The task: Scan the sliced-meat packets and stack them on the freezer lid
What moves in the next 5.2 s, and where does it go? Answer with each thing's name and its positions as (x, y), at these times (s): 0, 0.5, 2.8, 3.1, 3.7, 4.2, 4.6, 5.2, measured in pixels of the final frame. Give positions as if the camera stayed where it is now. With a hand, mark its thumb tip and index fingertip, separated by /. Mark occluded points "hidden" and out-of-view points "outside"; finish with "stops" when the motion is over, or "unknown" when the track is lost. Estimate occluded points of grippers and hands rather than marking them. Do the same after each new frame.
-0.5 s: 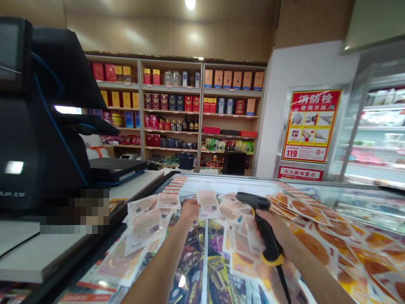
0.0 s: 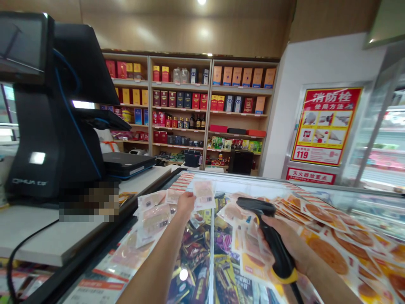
black and yellow barcode scanner: (271, 233) (271, 232) (286, 225) (277, 230) (267, 234) (275, 230) (299, 219) (301, 222)
clear sliced-meat packet: (204, 194) (200, 192) (169, 195) stops
clear sliced-meat packet: hidden hidden (230, 212) (222, 205) (203, 189) (193, 189) (185, 198) (185, 198)
pile of sliced-meat packets: (252, 249) (252, 249) (252, 249) (252, 249) (252, 249) (252, 249) (252, 249) (274, 240)
left hand: (197, 193)/(197, 193) (190, 190)/(190, 192) (224, 213)/(220, 212) unknown
right hand: (262, 217)/(261, 231) (262, 216)/(261, 228) (277, 207)/(277, 217) (267, 212)/(266, 224) (259, 218)/(259, 231) (267, 214)/(266, 225) (293, 205)/(293, 214) (294, 206)/(295, 214)

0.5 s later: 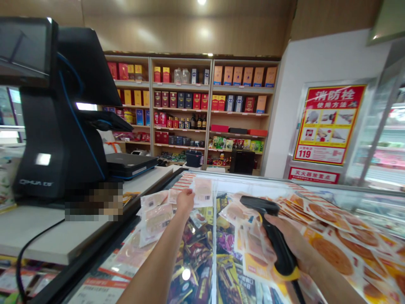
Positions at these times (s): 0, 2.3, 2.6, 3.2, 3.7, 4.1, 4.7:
black and yellow barcode scanner: (273, 231) (289, 224) (279, 230) (270, 234) (277, 229) (302, 218) (305, 221)
clear sliced-meat packet: (202, 192) (172, 194) stops
clear sliced-meat packet: hidden (233, 212) (224, 205) (205, 189) (195, 189) (187, 198) (187, 198)
pile of sliced-meat packets: (254, 249) (254, 249) (254, 249) (254, 249) (254, 249) (254, 249) (277, 240)
left hand: (192, 190)/(192, 192) (226, 213)/(222, 211) unknown
right hand: (265, 216)/(264, 227) (280, 207)/(279, 216) (270, 212)/(269, 223) (261, 218)/(262, 231) (269, 213)/(269, 225) (296, 204)/(296, 213) (297, 205)/(298, 214)

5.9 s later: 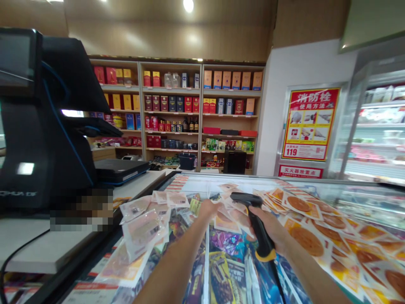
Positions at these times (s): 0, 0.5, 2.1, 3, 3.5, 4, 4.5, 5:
clear sliced-meat packet: (221, 208) (213, 211) (156, 206) (156, 207) (156, 207) (156, 207) (156, 207) hidden
clear sliced-meat packet: (226, 223) (226, 223) (226, 223) (215, 216) (202, 201) (198, 200) (188, 197) (173, 200)
left hand: (217, 203)/(214, 202) (209, 205)/(208, 205) (147, 197)/(145, 193) (207, 223)/(206, 213) (195, 205)/(197, 202) (192, 205)/(194, 202) (183, 201)/(184, 199) unknown
right hand: (249, 208)/(250, 219) (249, 208)/(249, 218) (249, 208)/(245, 211) (249, 209)/(247, 216) (244, 209)/(242, 219) (244, 211)/(241, 218) (246, 210)/(245, 218) (250, 208)/(251, 219)

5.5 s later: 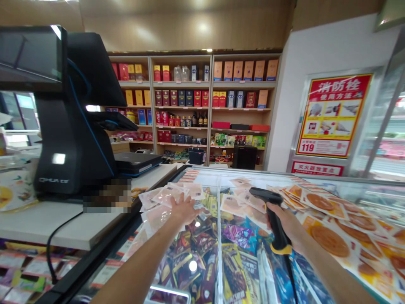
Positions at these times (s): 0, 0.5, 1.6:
clear sliced-meat packet: (195, 192) (198, 187) (212, 193)
left hand: (200, 209)/(198, 203) (214, 195)/(207, 191) (207, 193)/(206, 193)

